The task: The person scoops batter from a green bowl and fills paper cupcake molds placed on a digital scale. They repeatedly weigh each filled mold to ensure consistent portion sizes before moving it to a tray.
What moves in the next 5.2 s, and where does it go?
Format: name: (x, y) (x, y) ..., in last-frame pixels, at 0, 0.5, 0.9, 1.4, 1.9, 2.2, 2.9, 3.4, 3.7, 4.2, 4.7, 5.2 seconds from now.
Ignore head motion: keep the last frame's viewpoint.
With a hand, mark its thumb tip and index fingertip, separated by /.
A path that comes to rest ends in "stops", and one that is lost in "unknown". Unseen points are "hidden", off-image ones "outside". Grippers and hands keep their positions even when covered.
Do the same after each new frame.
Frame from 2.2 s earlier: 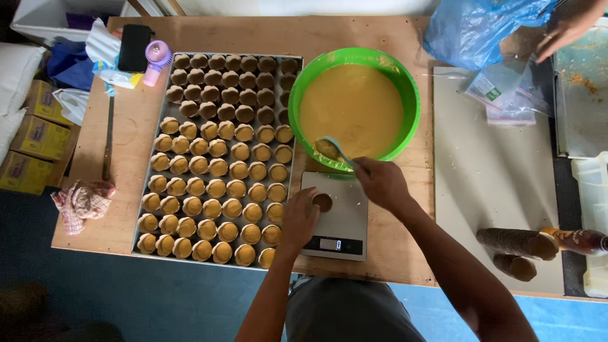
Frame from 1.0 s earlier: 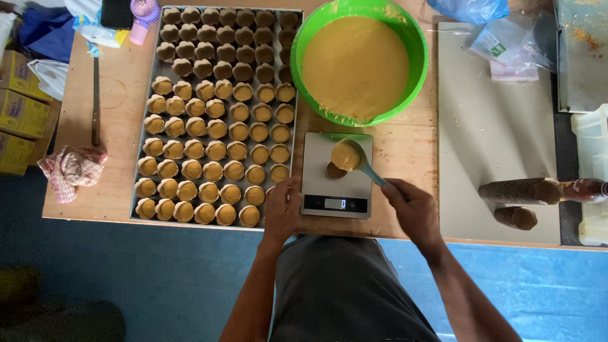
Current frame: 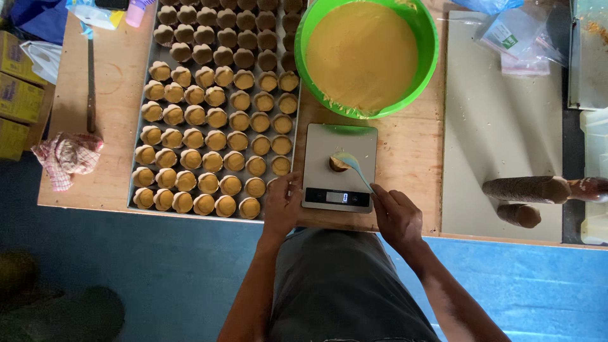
light blue plastic ladle: (354, 166) (354, 167) (354, 166) (363, 165) (373, 165) (377, 157) (388, 91) (364, 103) (363, 121) (376, 126) (353, 165) (349, 171)
left hand: (298, 191)/(296, 174) (301, 191)/(296, 176) (302, 192)/(301, 174) (301, 193)/(301, 175) (302, 193)/(302, 177) (303, 194)/(302, 178) (303, 194)/(301, 178) (304, 195)/(302, 181) (304, 198)/(303, 183) (307, 197)/(308, 180) (333, 187)/(327, 166) (335, 188)/(330, 169)
right hand: (375, 195)/(373, 189) (375, 197)/(373, 190) (375, 197)/(373, 190) (377, 189)/(376, 183) (393, 188)/(388, 184) (399, 183)/(391, 179) (401, 132)/(399, 119) (374, 138)/(377, 141) (379, 154)/(381, 147) (395, 161)/(393, 159) (369, 194)/(370, 192) (362, 198)/(361, 199)

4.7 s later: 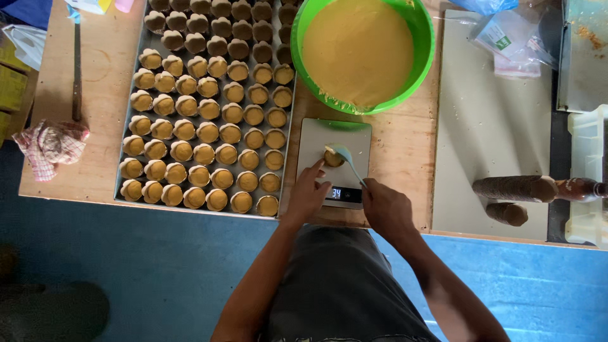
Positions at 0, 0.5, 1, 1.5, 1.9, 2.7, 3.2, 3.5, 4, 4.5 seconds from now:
light blue plastic ladle: (348, 161) (344, 166) (349, 158) (380, 73) (357, 92) (362, 95) (368, 95) (366, 90) (370, 89) (366, 59)
brown paper cupcake mold: (333, 158) (333, 158) (330, 162) (332, 161) (332, 161) (215, 85) (136, 26) (145, 31) (151, 35) (156, 38)
brown paper cupcake mold: (172, 40) (172, 40) (172, 40) (172, 40) (172, 40) (172, 40) (172, 40) (172, 40) (172, 40) (196, 52)
left hand: (327, 182)/(322, 161) (329, 184)/(325, 164) (320, 187)/(317, 166) (306, 191)/(303, 170) (320, 186)/(314, 153) (221, 91)/(210, 73) (143, 29)/(121, 5) (149, 35)/(124, 9) (169, 36)/(166, 27) (183, 43)/(180, 41)
right hand: (364, 190)/(364, 188) (356, 194)/(355, 195) (368, 188)/(361, 190) (384, 116)/(379, 116) (366, 132)/(371, 135) (365, 133)/(371, 135) (364, 130)/(369, 134) (362, 125)/(367, 130) (367, 127)/(370, 129) (375, 86)/(382, 88)

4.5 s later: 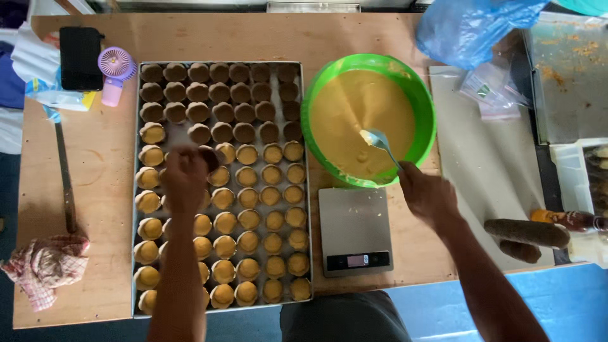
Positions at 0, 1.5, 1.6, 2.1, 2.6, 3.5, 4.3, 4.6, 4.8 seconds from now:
light blue plastic ladle: (383, 145) (386, 171) (390, 172) (440, 214) (409, 244) (397, 256) (398, 254) stops
brown paper cupcake mold: (209, 159) (360, 254) (364, 248) (372, 237) (373, 247) stops
left hand: (197, 155)/(193, 153) (353, 249)/(349, 241) (357, 243)/(353, 236) (365, 236)/(357, 227) (339, 265)/(336, 255) (332, 290)/(327, 280) stops
right hand: (399, 173)/(401, 169) (417, 174)/(408, 172) (424, 178)/(413, 178) (480, 233)/(466, 229) (440, 265)/(434, 258) (427, 282)/(422, 273) (429, 281)/(422, 271) (427, 280)/(422, 271) (426, 276)/(420, 266)

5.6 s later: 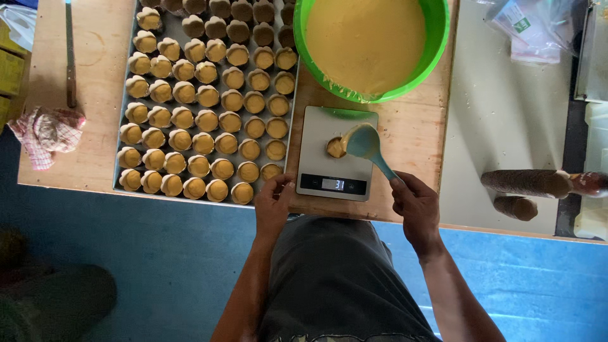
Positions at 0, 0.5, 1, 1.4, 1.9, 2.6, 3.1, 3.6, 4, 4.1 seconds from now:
light blue plastic ladle: (371, 152) (376, 149) (398, 111) (396, 74) (387, 74) (384, 80) (381, 67) (372, 39) (341, 72) (342, 74)
brown paper cupcake mold: (336, 147) (336, 147) (336, 147) (340, 143) (255, 90) (160, 14) (166, 18) (172, 21) stops
brown paper cupcake mold: (194, 26) (194, 26) (194, 26) (194, 26) (194, 26) (194, 26) (194, 26) (180, 13) (288, 107) (312, 129)
left hand: (291, 183)/(290, 175) (294, 184)/(295, 176) (313, 181)/(302, 163) (339, 163)/(348, 142) (261, 106)/(259, 103) (165, 26)/(165, 10) (178, 13)/(172, 4) (165, 5)/outside (276, 92)/(275, 88) (301, 116)/(299, 116)
right hand: (392, 179)/(388, 173) (401, 180)/(395, 173) (419, 149)/(414, 144) (407, 114)/(410, 103) (396, 116)/(395, 108) (386, 120)/(391, 112) (385, 106)/(389, 99) (384, 64)/(387, 57) (362, 95)/(359, 91) (366, 94)/(363, 90)

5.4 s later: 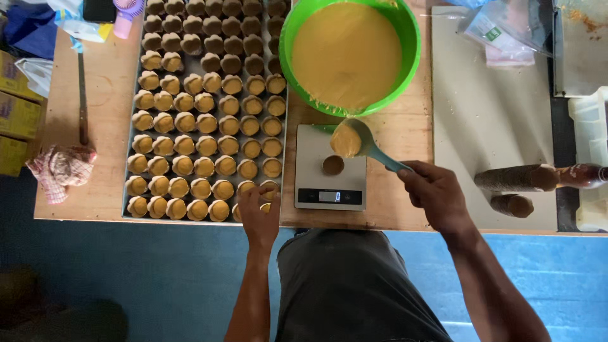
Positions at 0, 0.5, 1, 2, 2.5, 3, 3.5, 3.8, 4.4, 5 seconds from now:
light blue plastic ladle: (367, 148) (350, 165) (349, 167) (349, 170) (355, 167) (382, 124) (361, 74) (348, 93) (350, 97) (356, 105)
brown paper cupcake mold: (333, 165) (333, 165) (333, 165) (333, 165) (333, 165) (333, 165) (333, 165) (333, 165) (333, 160) (173, 48)
left hand: (275, 196)/(273, 191) (274, 196)/(273, 189) (275, 199)/(272, 192) (274, 197)/(271, 192) (278, 195)/(274, 190) (278, 192)/(275, 188) (289, 184)/(287, 180) (320, 187)/(310, 149) (332, 173)/(338, 147) (181, 56)/(163, 31)
right hand: (401, 170)/(394, 166) (376, 192)/(372, 183) (376, 195)/(371, 187) (375, 199)/(370, 191) (382, 195)/(377, 185) (406, 160)/(405, 153) (372, 115)/(374, 114) (361, 131)/(364, 137) (359, 135)/(362, 139) (358, 139)/(358, 140)

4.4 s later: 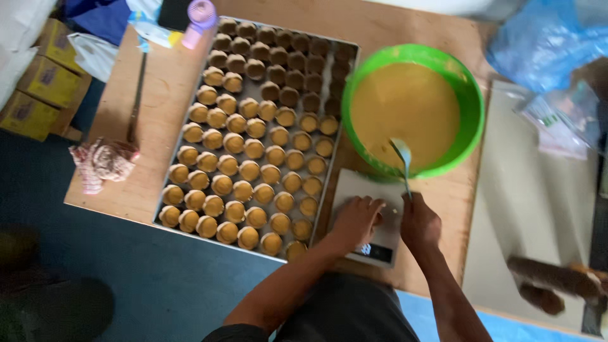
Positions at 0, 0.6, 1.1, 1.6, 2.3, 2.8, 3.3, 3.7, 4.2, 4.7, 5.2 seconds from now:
light blue plastic ladle: (404, 160) (406, 167) (408, 166) (411, 162) (402, 129) (387, 158) (397, 157) (426, 178) (398, 232) stops
brown paper cupcake mold: (374, 217) (243, 78) (250, 84) (251, 86) stops
brown paper cupcake mold: (270, 91) (270, 91) (270, 91) (270, 91) (361, 193) (376, 233) (375, 238) (374, 227) stops
left hand: (370, 229)/(382, 205) (249, 86)/(239, 61) (254, 91)/(243, 64) (264, 82)/(260, 80) (359, 182)/(350, 178) (374, 221)/(368, 210) (369, 256)/(361, 218) (374, 237)/(371, 212) (337, 233)/(330, 208) (331, 236)/(320, 215) (331, 238)/(320, 220)
right hand: (406, 199)/(407, 202) (404, 203)/(402, 202) (406, 202)/(402, 201) (409, 198)/(405, 194) (420, 158)/(416, 153) (404, 178)/(405, 183) (416, 177)/(418, 184) (448, 208)/(442, 213) (421, 268)/(418, 258) (421, 270)/(416, 260) (421, 270)/(414, 263)

